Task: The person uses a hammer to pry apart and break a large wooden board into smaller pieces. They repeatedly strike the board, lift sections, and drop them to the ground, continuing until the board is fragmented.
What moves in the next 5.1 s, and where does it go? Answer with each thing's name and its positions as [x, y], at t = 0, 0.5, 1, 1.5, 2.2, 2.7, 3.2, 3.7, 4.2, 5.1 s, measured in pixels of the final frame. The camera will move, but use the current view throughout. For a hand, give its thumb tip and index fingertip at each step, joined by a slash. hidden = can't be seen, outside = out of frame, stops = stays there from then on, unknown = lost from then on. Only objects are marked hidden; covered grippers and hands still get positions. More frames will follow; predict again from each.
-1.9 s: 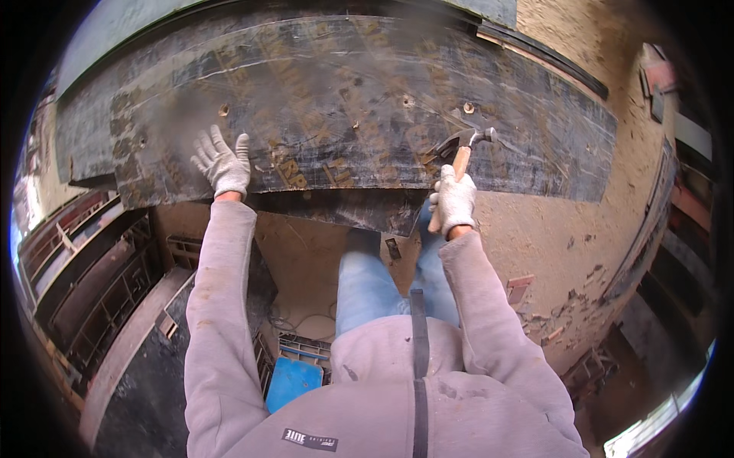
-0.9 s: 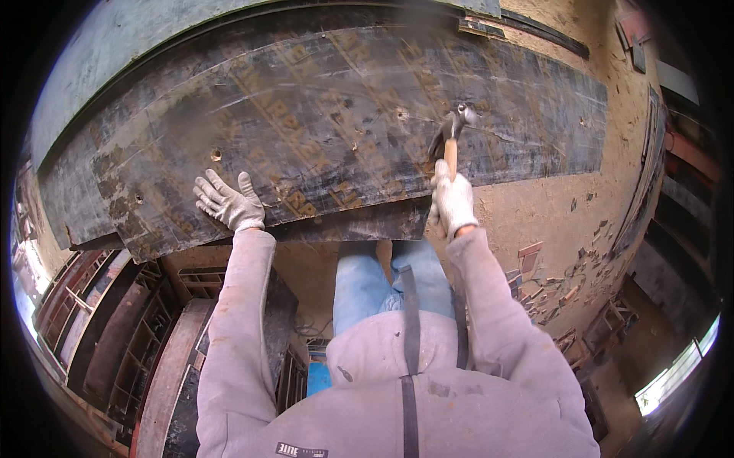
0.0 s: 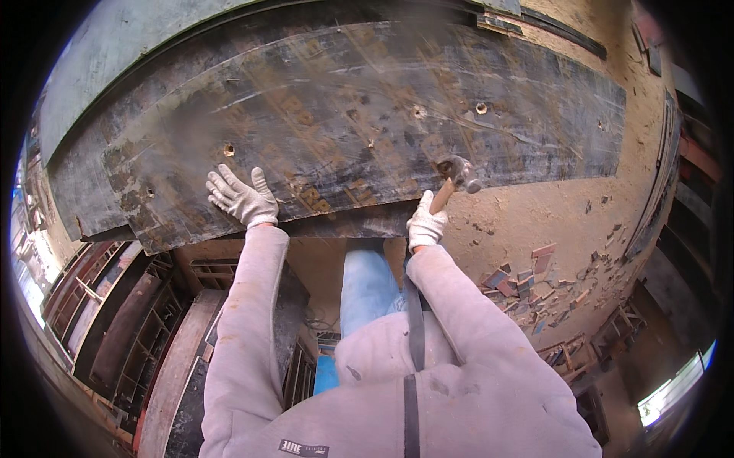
claw hammer with wooden handle: [446, 191] [457, 188] [387, 204] [269, 216] [270, 221] [281, 251] [301, 220] [299, 245] [302, 236] [184, 293]
dark plywood board with holes and orange lettering: [365, 126] [318, 133] [299, 149] [286, 146] [287, 144] [281, 148] [250, 157] [258, 150] [246, 158] [246, 159]
left hand: [259, 167]/[219, 164] [267, 166]/[226, 165] [169, 225]/[155, 231] [155, 221]/[160, 225] [158, 224]/[167, 225] [160, 228]/[169, 226] [146, 243]/[160, 239] [147, 243]/[160, 239] [144, 246]/[159, 241] [141, 245]/[161, 242]
right hand: [427, 193]/[424, 202] [434, 185]/[428, 206] [378, 215]/[365, 213] [259, 215]/[256, 226] [250, 223]/[252, 235] [277, 267]/[284, 276] [289, 246]/[309, 253] [291, 263]/[310, 254] [283, 251]/[304, 246] [193, 307]/[194, 299]

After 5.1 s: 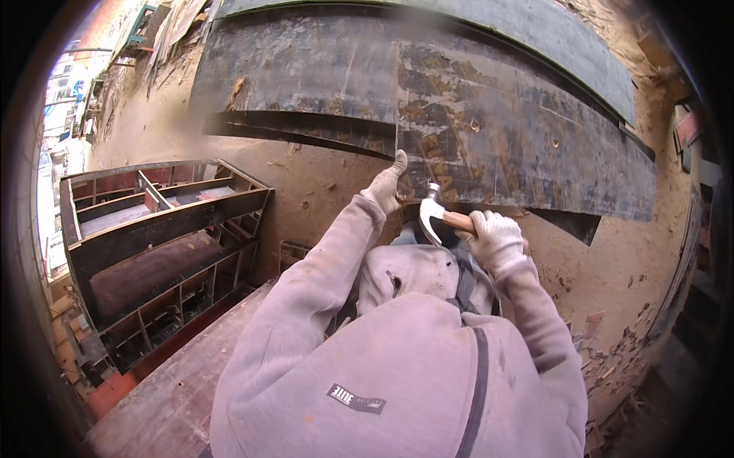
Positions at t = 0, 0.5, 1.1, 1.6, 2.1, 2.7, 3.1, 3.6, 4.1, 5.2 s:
claw hammer with wooden handle: [454, 220] [448, 237] [465, 208] [468, 216] [495, 201] [539, 219] [530, 143] [476, 76] [454, 107] [481, 111]
dark plywood board with holes and orange lettering: [556, 147] [558, 142] [563, 144] [565, 145] [561, 150] [561, 152] [556, 152] [551, 122] [543, 119] [554, 132]
left hand: [402, 148]/[423, 163] [404, 148]/[422, 160] [407, 150]/[425, 160] [408, 154]/[424, 164] [417, 162]/[428, 177] [396, 157]/[413, 172] [396, 162]/[411, 177] [381, 81]/[419, 91] [415, 70]/[443, 84] [410, 71]/[437, 87]
right hand: [458, 240]/[474, 229] [453, 239]/[467, 230] [459, 214]/[457, 218] [454, 220]/[460, 211] [490, 216]/[481, 233] [532, 228]/[523, 242] [520, 154]/[520, 164] [462, 73]/[462, 77] [434, 107]/[441, 112] [466, 121]/[474, 124]

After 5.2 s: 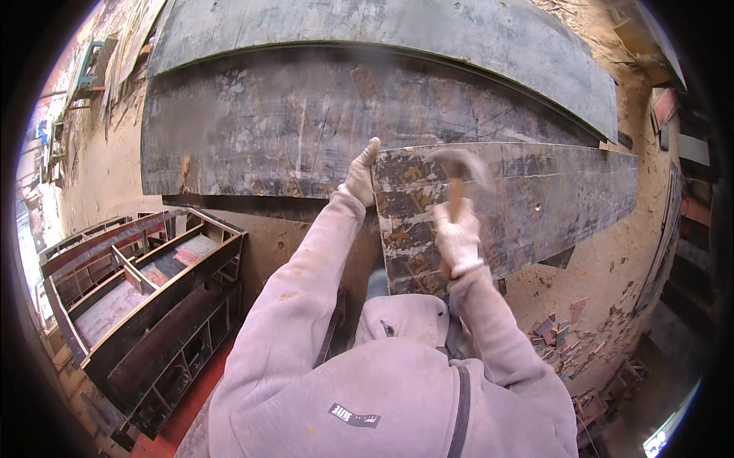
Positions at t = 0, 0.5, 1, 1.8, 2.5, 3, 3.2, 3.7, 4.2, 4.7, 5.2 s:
claw hammer with wooden handle: [456, 189] [456, 198] [448, 196] [472, 231] [462, 249] [481, 243] [498, 172] [460, 126] [470, 137] [463, 145] [470, 142]
dark plywood board with holes and orange lettering: [536, 202] [536, 200] [536, 199] [547, 197] [546, 201] [539, 201] [544, 198] [546, 201] [550, 210] [544, 209] [539, 211]
left hand: [372, 137]/[405, 151] [371, 137]/[404, 151] [365, 134]/[409, 151] [395, 144]/[412, 159] [408, 128]/[419, 137] [395, 136]/[402, 136] [410, 150]/[412, 149] [419, 181]/[424, 182] [423, 194]/[429, 188] [427, 193]/[431, 185] [432, 196]/[435, 189]
right hand: [440, 206]/[448, 203] [430, 206]/[439, 210] [435, 207]/[445, 206] [458, 244]/[468, 246] [450, 259]/[460, 257] [466, 249]/[473, 248] [482, 178]/[494, 170] [455, 138]/[466, 138] [461, 148]/[472, 150] [456, 156]/[467, 154] [462, 158]/[472, 155]

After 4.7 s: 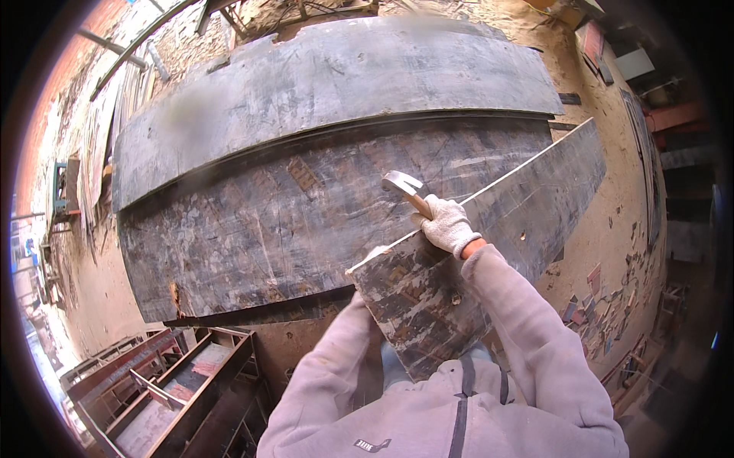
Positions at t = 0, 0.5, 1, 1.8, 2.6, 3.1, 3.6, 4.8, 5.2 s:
claw hammer with wooden handle: [416, 200] [422, 195] [425, 191] [542, 192] [528, 190] [499, 192] [561, 191] [524, 198] [526, 221]
dark plywood board with holes and orange lettering: [516, 229] [512, 234] [513, 233] [501, 224] [507, 230] [504, 234] [495, 232] [481, 233] [481, 232]
left hand: [398, 259]/[400, 249] [404, 260]/[405, 252] [362, 280]/[359, 271] [321, 254]/[324, 252] [322, 264]/[335, 262] [320, 276]/[330, 272] [313, 270]/[327, 270] [304, 275]/[319, 274] [305, 278]/[318, 278]
right hand: [412, 215]/[423, 207] [419, 215]/[428, 207] [419, 212]/[426, 202] [534, 194]/[533, 202] [519, 188]/[515, 194] [480, 195]/[487, 203] [552, 198]/[551, 206] [519, 216]/[525, 215] [513, 226]/[521, 222]

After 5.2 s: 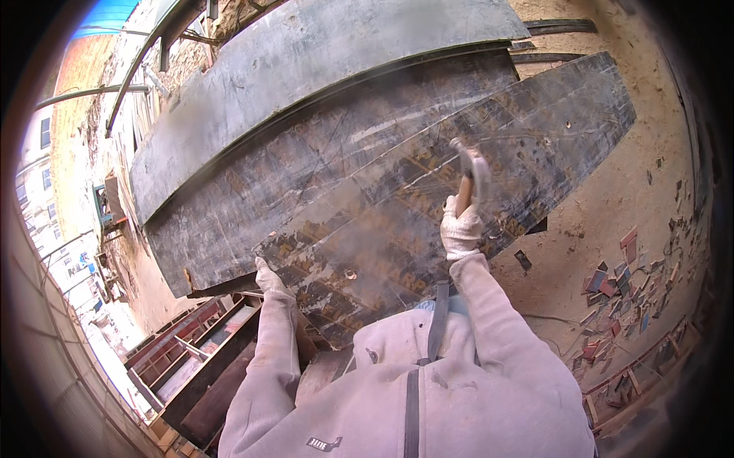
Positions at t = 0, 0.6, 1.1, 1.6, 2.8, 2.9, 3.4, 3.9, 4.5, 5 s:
claw hammer with wooden handle: [467, 187] [454, 169] [466, 167] [529, 244] [614, 182] [619, 185] [599, 192] [567, 202] [590, 168] [595, 186]
dark plywood board with holes and orange lettering: [443, 197] [443, 191] [442, 189] [445, 174] [508, 156] [502, 156] [500, 157] [493, 158] [498, 156] [499, 158]
left hand: [254, 258]/[270, 255] [253, 251]/[275, 245] [241, 262]/[263, 257] [247, 235]/[267, 228] [465, 136]/[435, 105] [461, 139]/[434, 102] [453, 142]/[428, 97] [441, 147]/[418, 102] [442, 140]/[423, 103] [443, 147]/[423, 111]
right hand: [446, 194]/[461, 188] [447, 185]/[460, 183] [450, 181]/[463, 178] [513, 249]/[514, 261] [613, 183]/[607, 196] [613, 186]/[605, 197] [592, 191]/[584, 200] [564, 206]/[562, 215] [592, 175]/[591, 187] [586, 191]/[583, 197]

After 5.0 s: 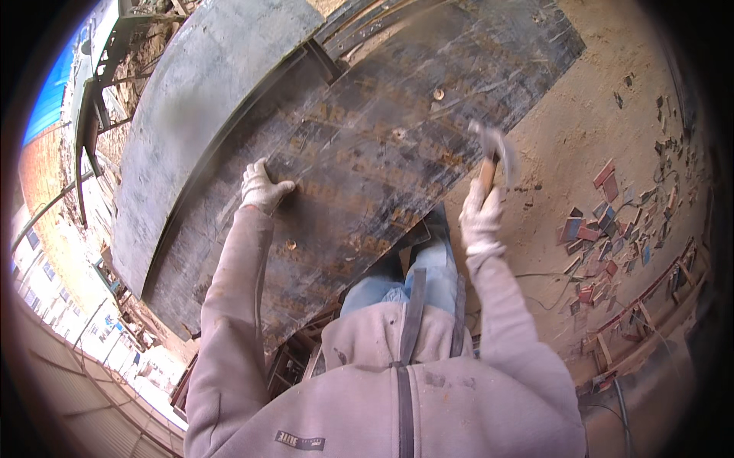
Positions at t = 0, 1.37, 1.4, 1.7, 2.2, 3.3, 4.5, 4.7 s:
claw hammer with wooden handle: [489, 168] [476, 171] [474, 166] [479, 148] [483, 129] [529, 152] [515, 182] [511, 91]
dark plywood board with holes and orange lettering: [362, 166] [368, 167] [367, 171] [363, 188] [367, 214] [382, 242] [393, 277] [383, 290]
left hand: [290, 187]/[264, 160] [286, 168]/[272, 175] [286, 170]/[271, 177] [316, 192]/[293, 193] [351, 211]/[329, 203] [381, 237]/[365, 233] [432, 275]/[421, 250] [434, 285]/[424, 262]
right hand: [468, 183]/[475, 184] [472, 184]/[464, 196] [472, 182]/[460, 193] [471, 179]/[473, 168] [472, 167]/[464, 165] [509, 179]/[495, 206] [523, 189]/[562, 190] [531, 148]/[555, 171]

